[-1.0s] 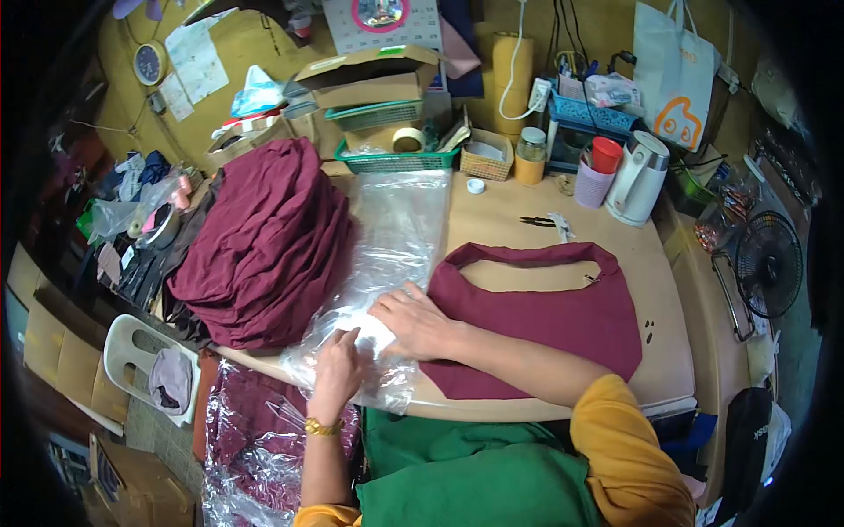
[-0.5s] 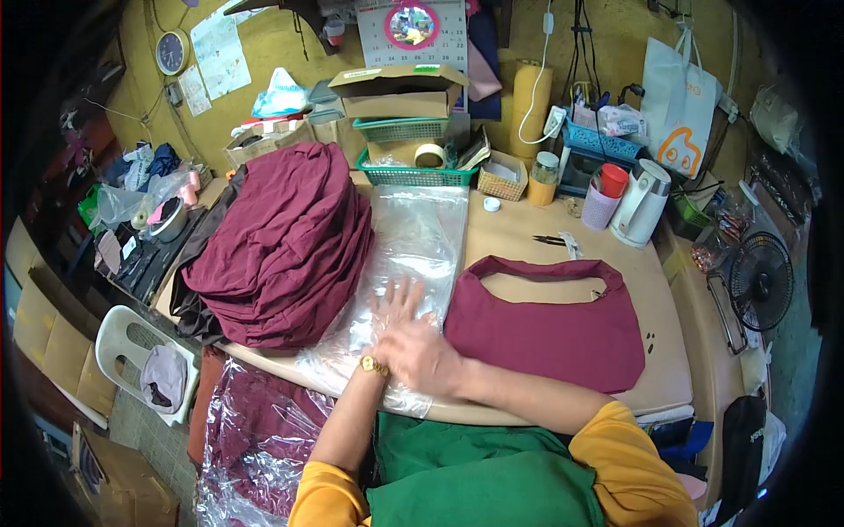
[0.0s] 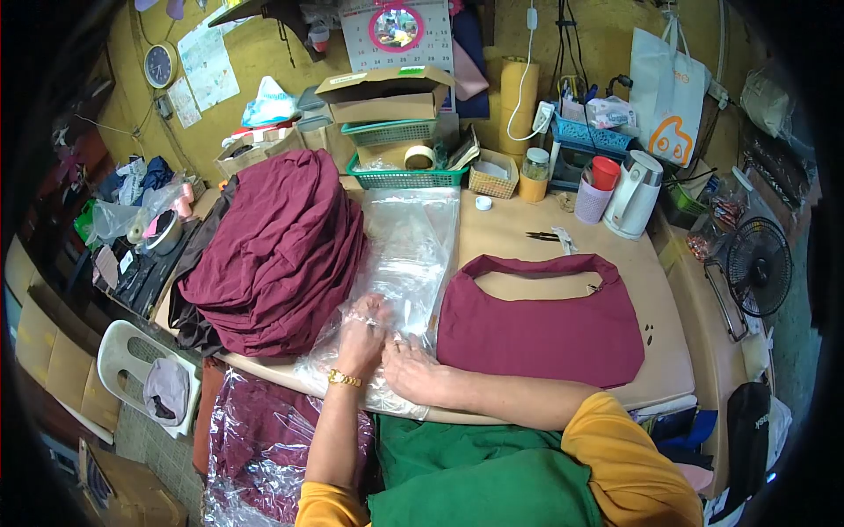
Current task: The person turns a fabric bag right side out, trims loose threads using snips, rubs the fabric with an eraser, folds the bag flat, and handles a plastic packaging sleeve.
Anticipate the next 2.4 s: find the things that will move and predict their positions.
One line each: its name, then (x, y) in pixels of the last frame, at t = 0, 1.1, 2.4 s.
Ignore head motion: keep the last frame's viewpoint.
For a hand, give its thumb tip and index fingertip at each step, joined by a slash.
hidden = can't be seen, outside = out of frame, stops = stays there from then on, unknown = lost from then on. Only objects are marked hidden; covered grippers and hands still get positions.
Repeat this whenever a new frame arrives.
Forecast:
clear plastic packaging sleeve: (398, 290) (390, 295) (321, 356)
left hand: (384, 315)/(376, 310) (355, 346)/(341, 319) (212, 450)/(199, 436)
right hand: (395, 372)/(396, 355) (368, 345)/(352, 330) (376, 327)/(366, 311)

